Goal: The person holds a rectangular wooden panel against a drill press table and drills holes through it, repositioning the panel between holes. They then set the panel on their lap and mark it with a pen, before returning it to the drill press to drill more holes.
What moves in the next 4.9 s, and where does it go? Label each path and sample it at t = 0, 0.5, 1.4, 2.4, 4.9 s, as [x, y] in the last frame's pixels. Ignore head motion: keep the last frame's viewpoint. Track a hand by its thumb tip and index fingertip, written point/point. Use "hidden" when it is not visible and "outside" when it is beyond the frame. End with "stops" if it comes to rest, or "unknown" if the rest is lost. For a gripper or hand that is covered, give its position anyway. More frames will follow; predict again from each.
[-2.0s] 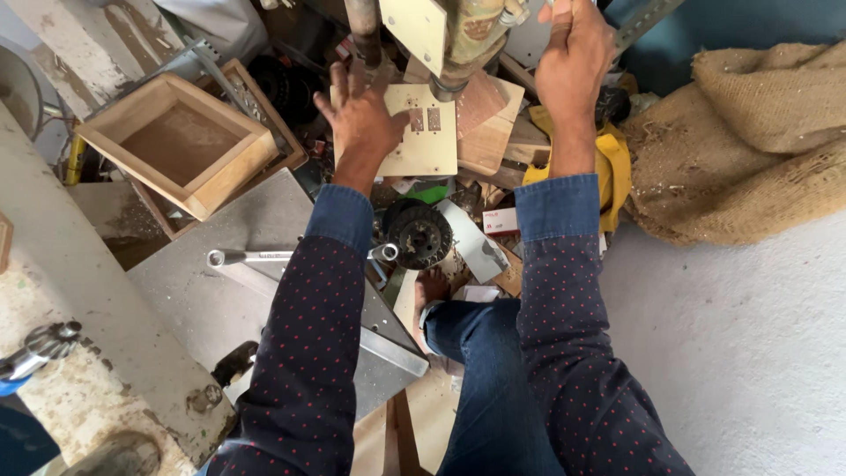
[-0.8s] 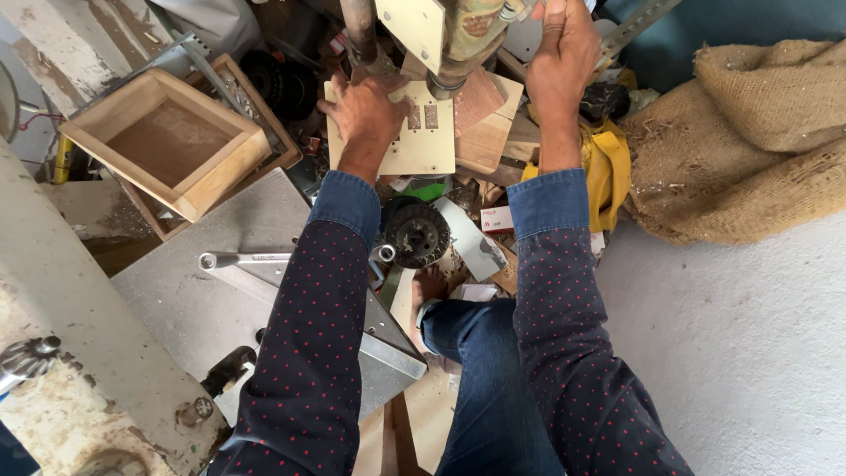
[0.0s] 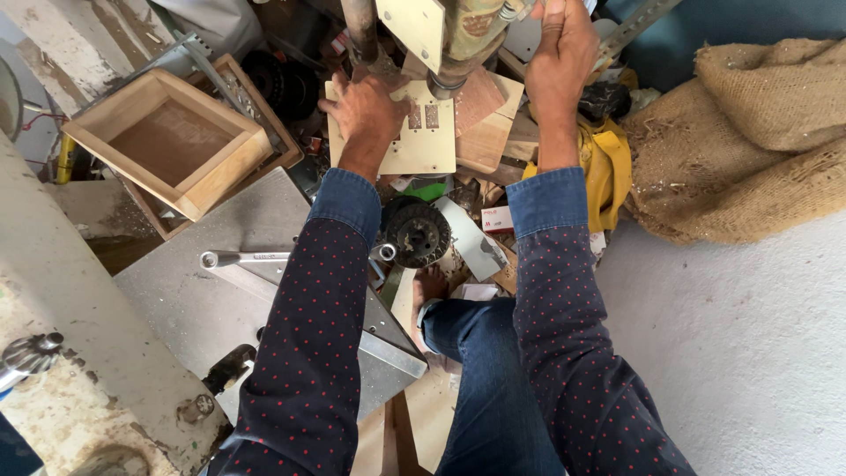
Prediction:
left hand: [413, 108]/[403, 81] [410, 106]/[389, 85] [420, 122]/[410, 91] [416, 121]/[414, 89] [391, 103]/[375, 72]
right hand: outside/[542, 15] outside/[543, 13] outside/[584, 5] [552, 1]/[549, 10] outside

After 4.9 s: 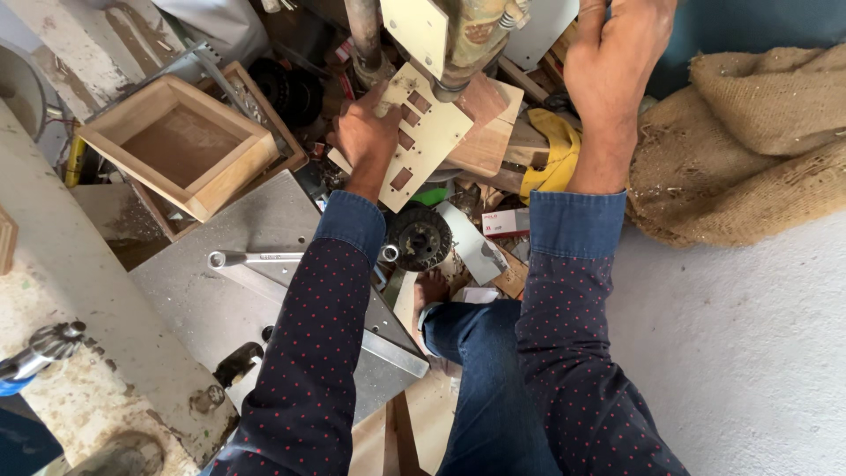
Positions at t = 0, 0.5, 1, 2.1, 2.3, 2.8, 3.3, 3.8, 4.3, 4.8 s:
cream panel with rectangular cutouts: [400, 139] [401, 135] [403, 133] [417, 120] [425, 118] stops
metal drill press feed lever: hidden outside outside outside outside outside outside [549, 4] [544, 5] [541, 10]
left hand: [397, 110]/[382, 81] [400, 108]/[384, 79] [401, 106]/[385, 78] [413, 118]/[380, 67] [427, 117]/[391, 62] [425, 117]/[392, 64] [425, 115]/[394, 65] [424, 117]/[393, 67] [442, 135]/[385, 71] [442, 159]/[386, 81]
right hand: outside/[605, 3] outside outside outside outside outside outside [562, 1]/[553, 19] [560, 8]/[546, 28] [556, 12]/[542, 28]

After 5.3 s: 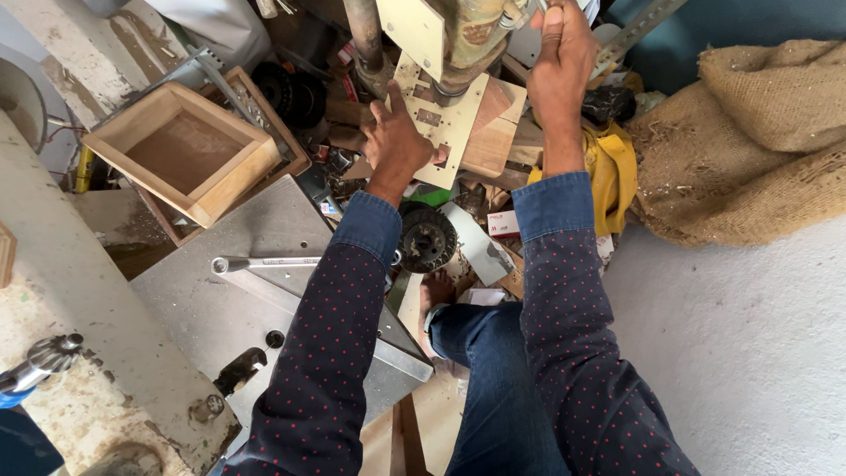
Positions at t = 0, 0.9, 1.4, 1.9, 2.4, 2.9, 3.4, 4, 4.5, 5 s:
cream panel with rectangular cutouts: [430, 119] [419, 147] [444, 188] [484, 247] [467, 213] [445, 191] [477, 253] outside outside [481, 297]
left hand: [445, 159]/[387, 82] [427, 191]/[376, 109] [453, 228]/[406, 146] [483, 294]/[420, 208] [465, 263]/[403, 187] [456, 238]/[396, 157] [484, 304]/[407, 226] outside outside [486, 346]/[414, 260]
right hand: [559, 8]/[540, 24] outside outside [693, 130]/[707, 87] [658, 25]/outside [636, 9]/outside [668, 76]/[641, 77] [492, 432]/[482, 402] [466, 464]/[455, 438] [583, 249]/[575, 234]

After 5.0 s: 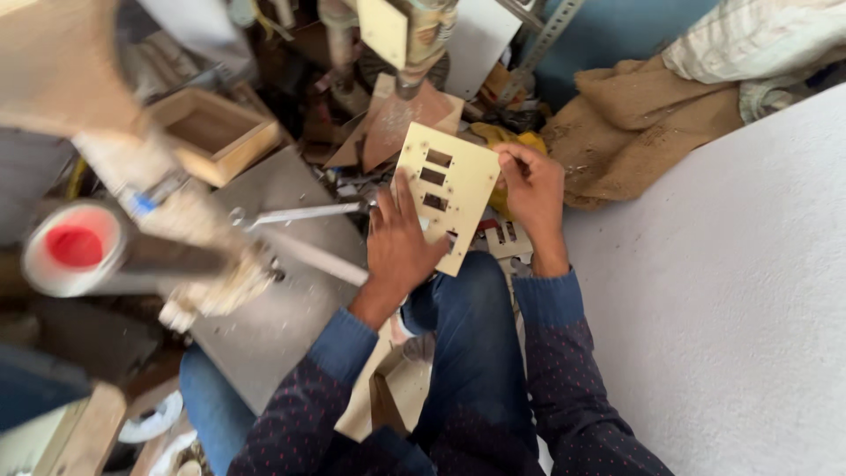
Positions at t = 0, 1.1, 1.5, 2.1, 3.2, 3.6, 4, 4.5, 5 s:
cream panel with rectangular cutouts: [440, 198] [389, 139] stops
metal drill press feed lever: hidden [492, 2] [490, 15] [482, 29] [476, 35] [474, 36] [472, 34] stops
left hand: [447, 241]/[392, 170] [399, 172]/[358, 121] stops
right hand: [501, 153]/[496, 148] [509, 13]/outside [505, 22]/[503, 6] [497, 39]/[492, 28] [488, 49]/[479, 43] [486, 47]/[476, 47] [484, 45]/[477, 48] [481, 42]/[473, 52] [477, 44]/[469, 50]

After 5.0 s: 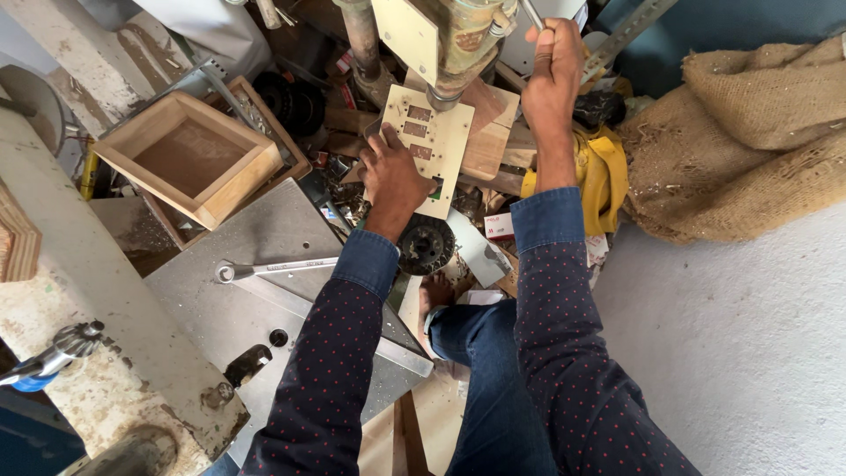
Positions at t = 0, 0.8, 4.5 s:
cream panel with rectangular cutouts: [424, 151] [424, 150] [301, 430]
left hand: [435, 189]/[381, 126] [435, 187]/[381, 128] outside
right hand: [548, 30]/[535, 38] [586, 7]/[584, 11] outside/[298, 434]

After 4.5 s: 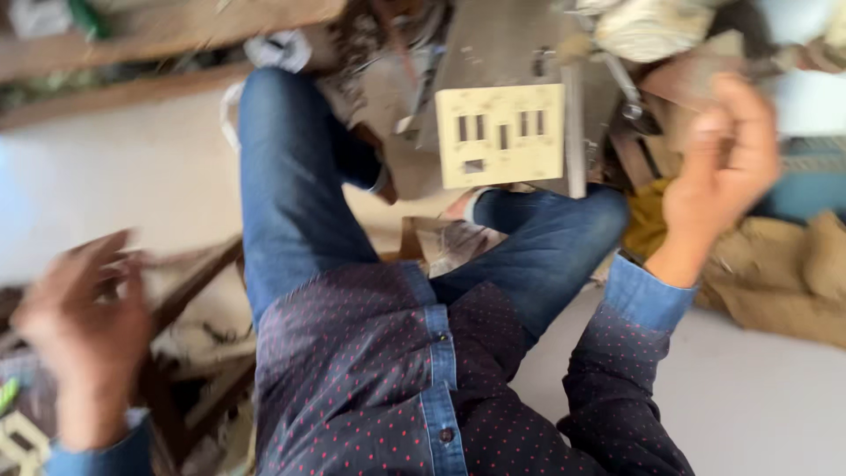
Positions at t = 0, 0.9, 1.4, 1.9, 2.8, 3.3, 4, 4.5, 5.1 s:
cream panel with rectangular cutouts: [500, 135] [500, 135] [500, 135] [500, 135] [500, 135] [476, 141] [695, 176] [683, 197] [468, 144]
shallow open wooden box: outside outside outside outside outside outside [417, 65] [468, 140] [478, 135]
right hand: [720, 109]/[729, 84] outside outside outside [514, 175]/[531, 192] [482, 180]/[457, 191] [664, 204]/[668, 211] [712, 231]/[706, 238] [555, 141]/[544, 109]

